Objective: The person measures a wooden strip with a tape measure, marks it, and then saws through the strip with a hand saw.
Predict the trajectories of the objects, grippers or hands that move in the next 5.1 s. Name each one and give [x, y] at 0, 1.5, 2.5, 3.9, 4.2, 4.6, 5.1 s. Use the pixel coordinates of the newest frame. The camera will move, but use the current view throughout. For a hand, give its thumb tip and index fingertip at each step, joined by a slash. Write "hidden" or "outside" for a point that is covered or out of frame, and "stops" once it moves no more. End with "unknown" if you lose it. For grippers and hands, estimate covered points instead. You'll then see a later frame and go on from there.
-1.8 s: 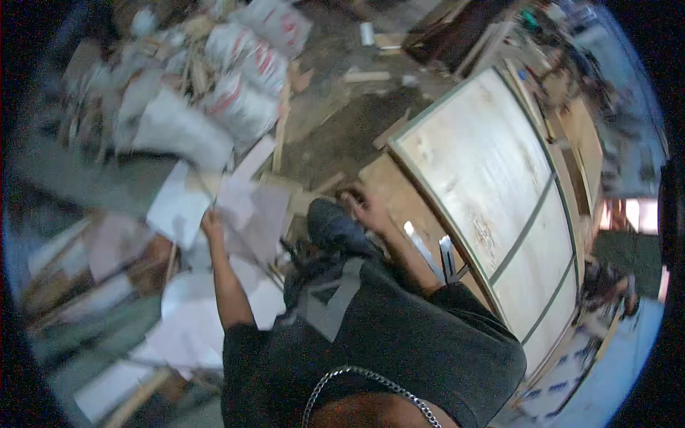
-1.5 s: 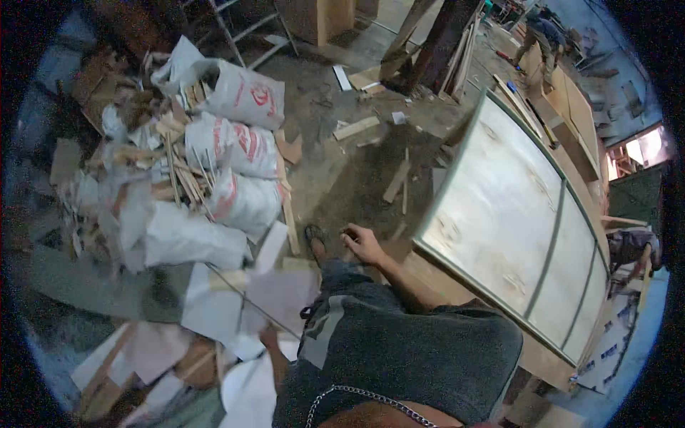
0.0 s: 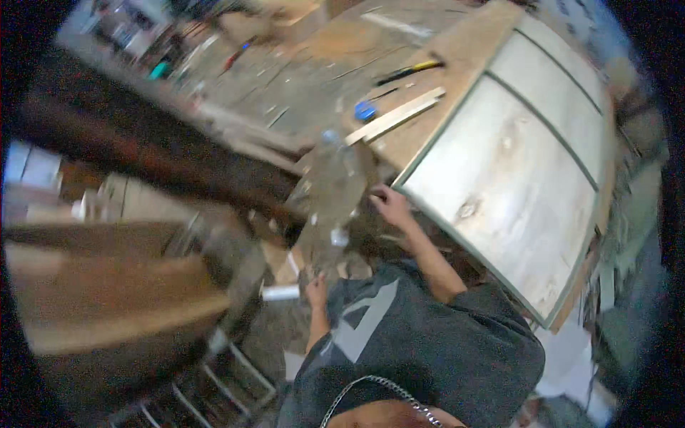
blue and yellow tape measure: [365, 111] [411, 201] [529, 350] [621, 265] [631, 226] [634, 169] [610, 122]
left hand: [316, 277]/[319, 282] [400, 152]/[401, 156] [526, 359]/[534, 351] [604, 269]/[607, 263] [620, 234]/[620, 229] [621, 175]/[617, 176] [608, 117]/[607, 124]
right hand: [367, 197]/[368, 188] [428, 198]/[420, 191] [529, 354]/[521, 346] [631, 261]/[633, 255] [639, 222]/[641, 218] [651, 167]/[652, 165] [624, 141]/[623, 142]

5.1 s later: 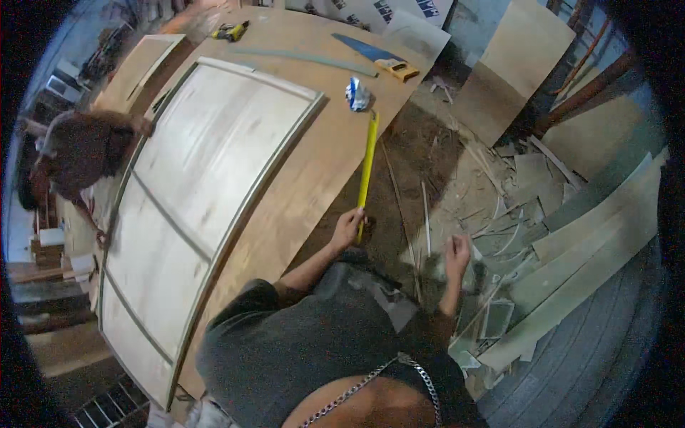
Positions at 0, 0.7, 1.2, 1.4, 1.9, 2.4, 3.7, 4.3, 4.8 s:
blue and yellow tape measure: [359, 223] [364, 99] [343, 95] [350, 98] [357, 102] hidden [311, 40] [287, 8] [282, 15]
grey-green wooden strip: [305, 58] [305, 58] [305, 58] [305, 58] [285, 55] [284, 54] [255, 38] [268, 40] [268, 40]
left hand: [362, 205]/[365, 218] [353, 83]/[361, 91] [340, 86]/[337, 98] [346, 85]/[342, 99] [350, 89]/[346, 102] [348, 80]/[348, 90] [301, 40]/[301, 45] [292, 13]/[290, 16] [286, 18]/[287, 22]
right hand: [452, 239]/[456, 237] [477, 147]/[475, 149] [484, 97]/[483, 99] [475, 103]/[475, 105] [447, 58]/[447, 59] [427, 58]/[427, 59] [301, 17]/[300, 19] [290, 4]/[285, 11] [285, 12]/[277, 16]

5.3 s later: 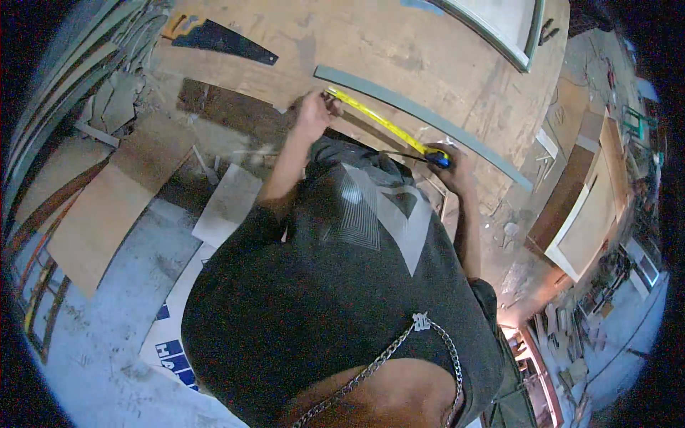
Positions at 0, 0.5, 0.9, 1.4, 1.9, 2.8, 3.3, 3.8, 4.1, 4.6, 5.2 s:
blue and yellow tape measure: [437, 157] [429, 157] [419, 170] [430, 166] [458, 155] [484, 148] [478, 152] [466, 154] [477, 157] [491, 164] [499, 177]
left hand: [326, 82]/[333, 89] [311, 64]/[310, 74] [278, 59]/[275, 67] [264, 52]/[260, 64] [277, 59]/[273, 71] [325, 58]/[316, 62] [327, 62]/[318, 63] [317, 65]/[314, 60] [317, 61]/[311, 60] [318, 60]/[313, 60] [322, 57]/[315, 57]
right hand: [430, 160]/[430, 140] [427, 160]/[422, 139] [415, 166]/[408, 158] [425, 165]/[420, 159] [450, 154]/[451, 149] [476, 142]/[480, 136] [473, 150]/[476, 139] [470, 156]/[476, 150] [462, 156]/[472, 148] [474, 166]/[485, 154] [485, 179]/[500, 162]

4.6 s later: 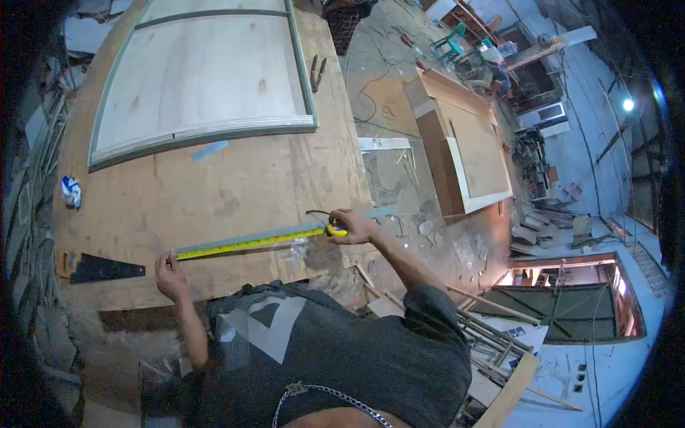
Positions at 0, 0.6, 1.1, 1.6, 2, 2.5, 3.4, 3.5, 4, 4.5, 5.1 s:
hand saw with yellow handle: [98, 267] [98, 267] [98, 267] [98, 267] [98, 267] [98, 267] [106, 274] [110, 276] [83, 301] [230, 233] [316, 205]
left hand: [172, 251]/[170, 252] [173, 247]/[169, 250] [174, 249]/[172, 250] [173, 249]/[170, 250] [172, 249]/[168, 250] [123, 263]/[122, 265] [70, 244]/[62, 246] [71, 243]/[63, 248] [46, 252]/[36, 250] [268, 265]/[280, 236] [174, 252]/[162, 248]
right hand: [332, 238]/[333, 220] [342, 242]/[341, 220] [325, 219]/[330, 211] [324, 224]/[329, 207] [325, 227]/[328, 203] [332, 214]/[341, 190] [368, 226]/[380, 213] [369, 227]/[383, 214] [359, 221]/[371, 206] [282, 260]/[271, 234] [356, 247]/[361, 238]

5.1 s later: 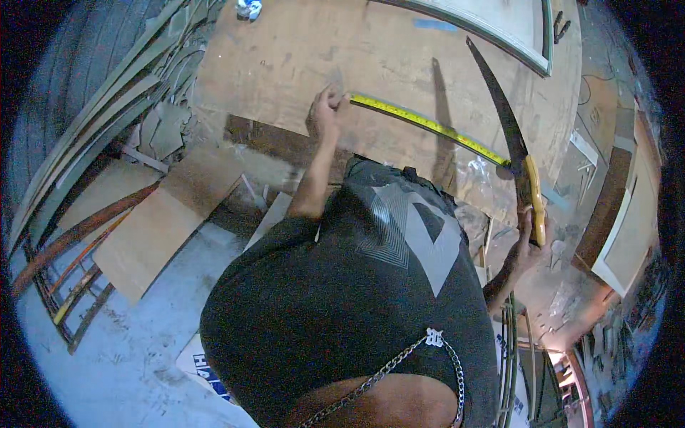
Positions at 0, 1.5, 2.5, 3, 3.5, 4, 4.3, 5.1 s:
blue and yellow tape measure: [507, 168] [507, 168] [507, 168] [507, 168] [507, 168] [507, 168] [516, 167] [516, 148]
hand saw with yellow handle: [516, 144] [477, 190] [471, 170] [470, 168] [475, 178] [471, 178] [476, 183] [469, 179]
left hand: [349, 95]/[336, 86] [363, 109]/[378, 99] [398, 112]/[398, 101] [439, 131]/[453, 123] [449, 134]/[460, 129] [455, 134]/[464, 127] stops
right hand: [526, 211]/[534, 207] [469, 241]/[465, 241] [455, 225]/[450, 223] [454, 219]/[448, 219] [463, 240]/[452, 239] [461, 234]/[450, 235] [464, 242]/[451, 242] [460, 236]/[449, 236]

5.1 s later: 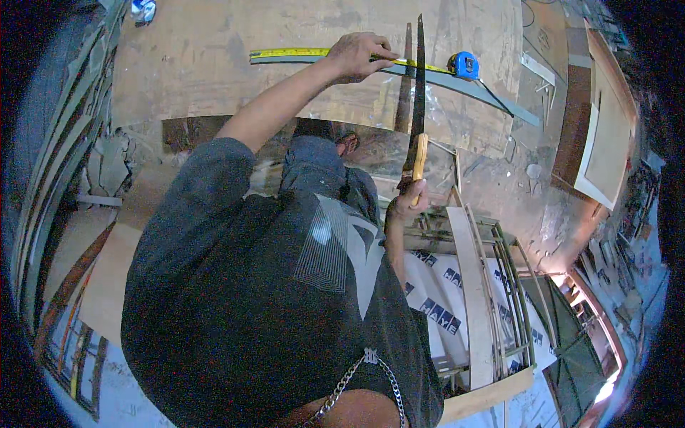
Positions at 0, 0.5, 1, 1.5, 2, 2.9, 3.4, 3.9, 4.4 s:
blue and yellow tape measure: [463, 65] [463, 64] [464, 67] [461, 65] [463, 65] [461, 46] [458, 40] [384, 11] [384, 11]
grey-green wooden strip: [402, 70] [402, 70] [402, 70] [402, 70] [402, 70] [402, 70] [402, 70] [418, 72] [444, 101]
hand saw with yellow handle: [418, 112] [416, 112] [416, 113] [421, 131] [418, 153] [414, 156] [423, 159] [493, 189] [512, 201]
left hand: [390, 61]/[395, 54] [391, 60]/[395, 54] [391, 60]/[394, 54] [390, 59]/[393, 54] [390, 59]/[395, 54] [390, 52]/[392, 46] [385, 47]/[387, 40] [324, 52]/[325, 32] [385, 87]/[390, 69]
right hand: [423, 177]/[410, 181] [417, 174]/[402, 180] [414, 173]/[404, 176] [417, 203]/[405, 203] [417, 233]/[408, 228] [409, 232]/[398, 237] [424, 236]/[408, 237] [473, 244]/[454, 231] [491, 248]/[477, 237]

